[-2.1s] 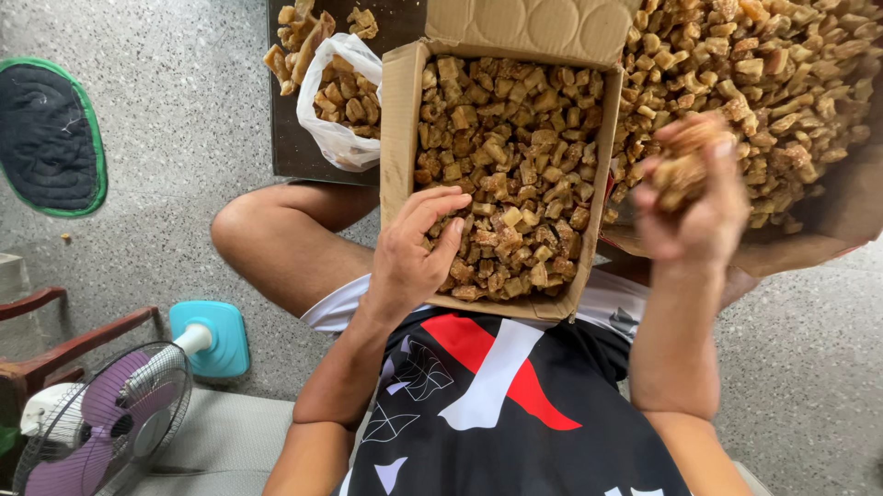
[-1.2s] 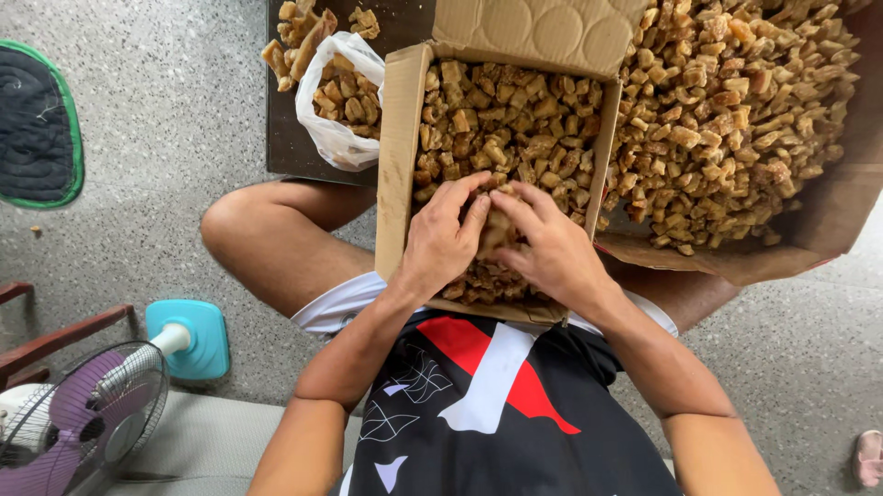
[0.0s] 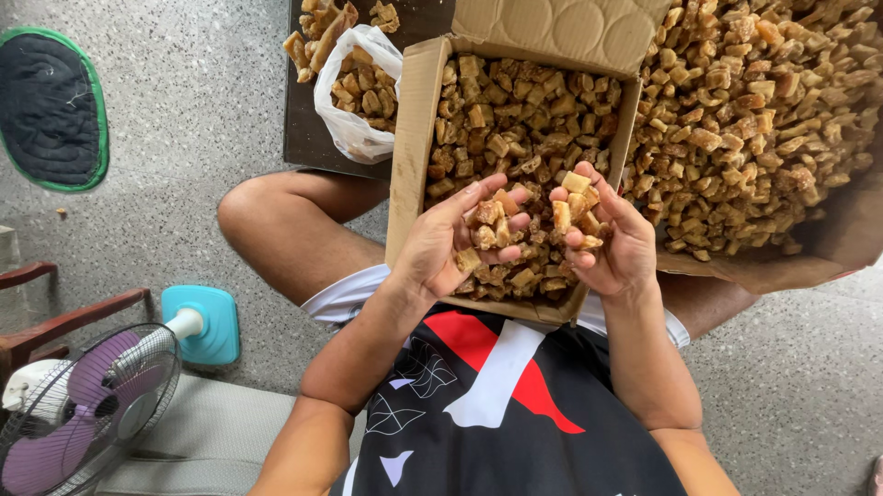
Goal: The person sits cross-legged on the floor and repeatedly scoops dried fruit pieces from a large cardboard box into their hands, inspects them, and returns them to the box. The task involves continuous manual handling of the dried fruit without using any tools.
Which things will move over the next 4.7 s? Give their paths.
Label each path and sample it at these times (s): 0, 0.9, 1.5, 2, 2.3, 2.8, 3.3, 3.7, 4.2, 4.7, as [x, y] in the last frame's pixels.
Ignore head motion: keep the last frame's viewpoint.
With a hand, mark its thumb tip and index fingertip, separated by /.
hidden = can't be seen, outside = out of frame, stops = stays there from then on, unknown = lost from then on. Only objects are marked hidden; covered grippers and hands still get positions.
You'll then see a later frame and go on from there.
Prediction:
handful of dried fruit pieces: [535, 220] [532, 227] [529, 230] [528, 225] [530, 246] [762, 141] hidden hidden hidden hidden
left hand: [472, 187]/[502, 179] [474, 197]/[492, 169] [470, 196]/[498, 171] [452, 193]/[497, 157] [507, 257]/[557, 227] [438, 199]/[476, 185] [493, 234]/[490, 195] [491, 236]/[488, 201] [487, 225]/[483, 217] [484, 220]/[497, 185]
right hand: [613, 186]/[581, 165] [597, 197]/[573, 175] [601, 201]/[560, 181] [596, 204]/[556, 185] [542, 217]/[509, 198] [743, 130]/[767, 97] [528, 119]/[560, 73] [507, 158]/[548, 120] [483, 214]/[497, 175] [502, 234]/[507, 198]

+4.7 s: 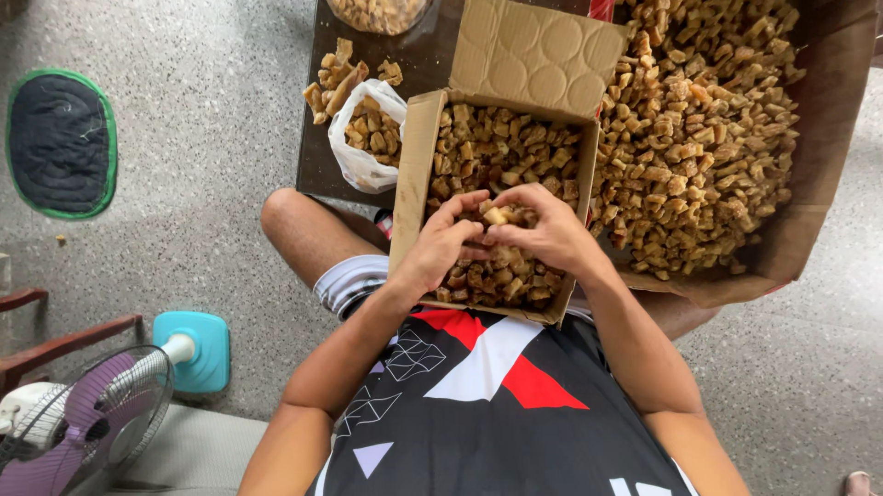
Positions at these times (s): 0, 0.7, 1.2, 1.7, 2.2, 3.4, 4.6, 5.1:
handful of dried fruit pieces: [499, 219] [522, 224] [530, 229] [528, 233] [518, 229] [511, 225] hidden hidden
left hand: [477, 224]/[487, 197] [476, 216]/[493, 205] [494, 238]/[502, 215] [484, 223]/[497, 207] [512, 244]/[512, 211] [459, 196]/[484, 182] [492, 258]/[489, 212] [491, 209]/[491, 183]
right hand: [494, 233]/[497, 205] [560, 191]/[531, 187] [554, 200]/[516, 204] [561, 206]/[540, 198] [557, 202]/[536, 197] [553, 201]/[527, 197] [661, 154]/[683, 122] [491, 258]/[517, 180]

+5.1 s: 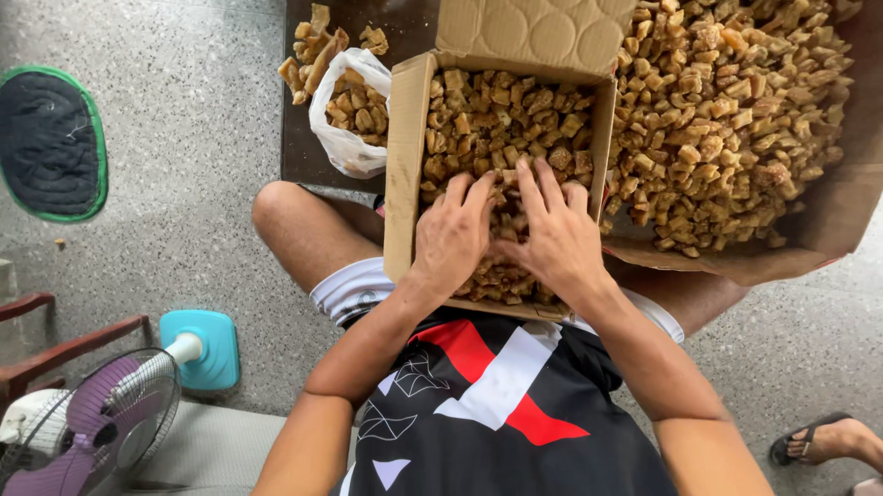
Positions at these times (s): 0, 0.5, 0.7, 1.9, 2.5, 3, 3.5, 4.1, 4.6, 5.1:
handful of dried fruit pieces: hidden hidden hidden hidden hidden [479, 235] [513, 223] [511, 223] [504, 229] [500, 229]
left hand: [492, 204]/[490, 173] [506, 218]/[493, 193] [501, 221]/[494, 192] [493, 215]/[493, 197] [481, 225]/[488, 205] [453, 227]/[464, 177] [472, 236]/[505, 199] [456, 201]/[493, 193] [487, 213]/[498, 208] [501, 225]/[502, 214]
right hand: [495, 256]/[520, 166] [513, 237]/[504, 193] [530, 145]/[523, 130] [473, 134]/[470, 117] [493, 200]/[507, 151] [492, 245]/[479, 195] [555, 182]/[521, 175] [575, 189]/[524, 182] [550, 206]/[520, 204] [533, 212]/[517, 219]

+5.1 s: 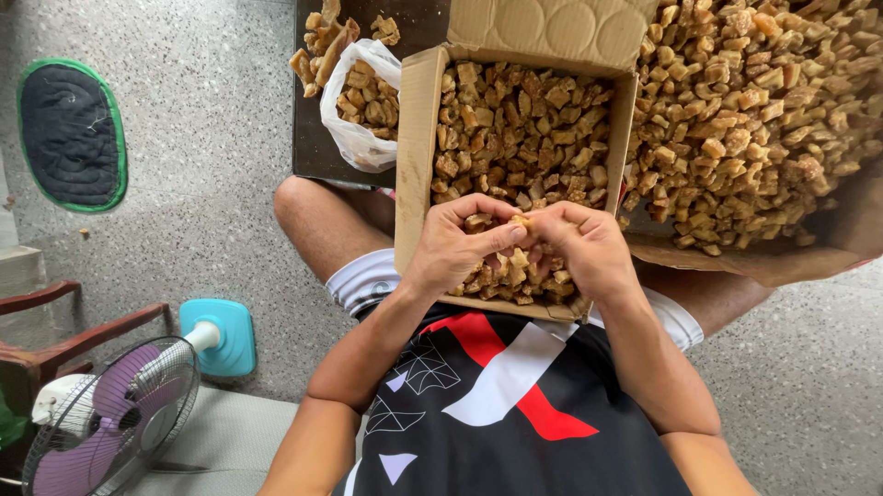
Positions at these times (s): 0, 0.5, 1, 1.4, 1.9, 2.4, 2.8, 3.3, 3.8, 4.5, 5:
handful of dried fruit pieces: [513, 231] [522, 215] [510, 225] [584, 220] hidden hidden hidden hidden hidden hidden hidden
handful of dried fruit pieces: hidden hidden hidden hidden hidden hidden [519, 205] [534, 216] [533, 216] [538, 214] [522, 222]
left hand: [515, 229]/[516, 217] [459, 191]/[498, 168] [472, 213]/[509, 181] [460, 224]/[493, 183] [521, 275]/[531, 208] [506, 221]/[515, 183] [491, 204]/[502, 174] [470, 181]/[492, 176] [472, 187]/[506, 181] [484, 198]/[504, 186] [482, 210]/[492, 177]
right hand: [549, 216]/[531, 221] [610, 182]/[558, 170] [566, 193]/[518, 192] [613, 185]/[588, 192] [625, 236]/[660, 170] [518, 242]/[529, 173] [510, 224]/[518, 182] [593, 176]/[549, 158] [604, 179]/[554, 163] [605, 180]/[560, 171] [563, 194]/[532, 189]

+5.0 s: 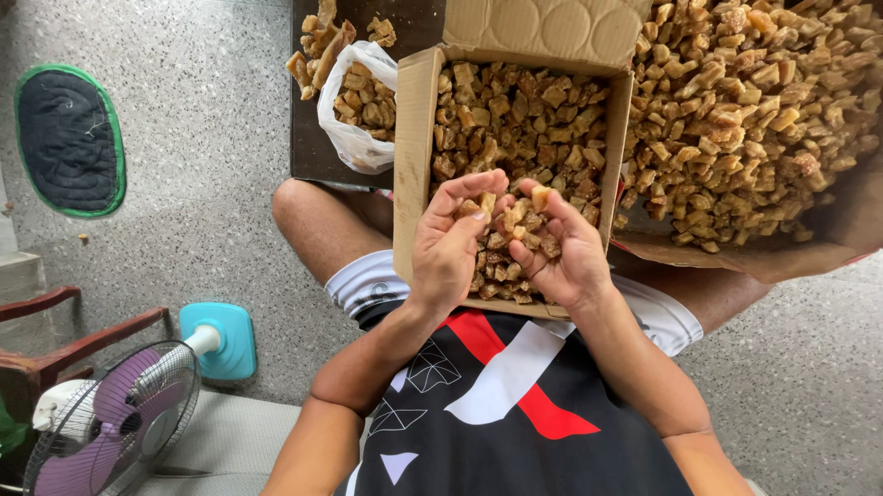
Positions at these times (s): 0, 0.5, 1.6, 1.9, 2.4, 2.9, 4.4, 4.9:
handful of dried fruit pieces: hidden hidden hidden hidden [500, 196] [531, 222] [526, 242] [517, 240]
left hand: [478, 209]/[487, 176] [547, 261]/[556, 222] [490, 227]/[501, 204] [491, 221]/[496, 183] [487, 218]/[487, 176] [475, 202]/[498, 190] [501, 229]/[523, 220] [483, 209]/[501, 206]
right hand: [560, 192]/[528, 187] [555, 202]/[524, 192] [522, 127]/[552, 89] [512, 143]/[540, 108] [496, 206]/[511, 163] [573, 178]/[522, 173] [545, 207]/[527, 216] [548, 202]/[529, 217]

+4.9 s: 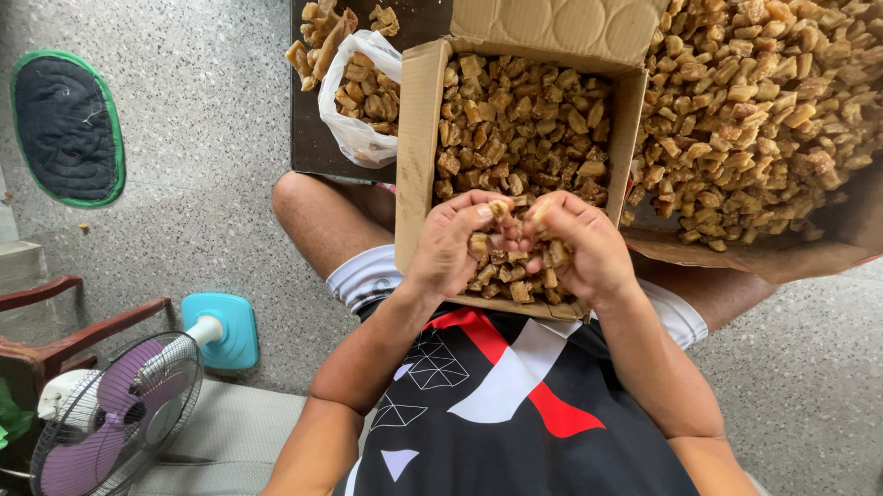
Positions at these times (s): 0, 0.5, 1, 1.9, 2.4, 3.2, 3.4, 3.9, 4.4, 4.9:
handful of dried fruit pieces: [521, 237] [549, 224] [545, 233] hidden hidden hidden hidden hidden hidden hidden
handful of dried fruit pieces: hidden hidden hidden hidden [494, 187] [534, 226] [528, 232] [522, 228] [521, 226] [529, 224]
left hand: [487, 205]/[505, 203] [534, 253]/[528, 216] [540, 268]/[565, 257] [487, 236]/[493, 220] [475, 225]/[480, 195] [477, 201]/[498, 186] [466, 193]/[491, 198] [465, 212]/[506, 184] [470, 195]/[501, 194] [472, 188]/[507, 180]
right hand: [554, 198]/[534, 214] [587, 184]/[556, 187] [573, 192]/[542, 202] [468, 157]/[491, 99] [486, 211]/[500, 159] [568, 257]/[547, 181] [568, 231]/[542, 191] [600, 187]/[544, 180] [591, 193]/[551, 174] [599, 192]/[561, 173]

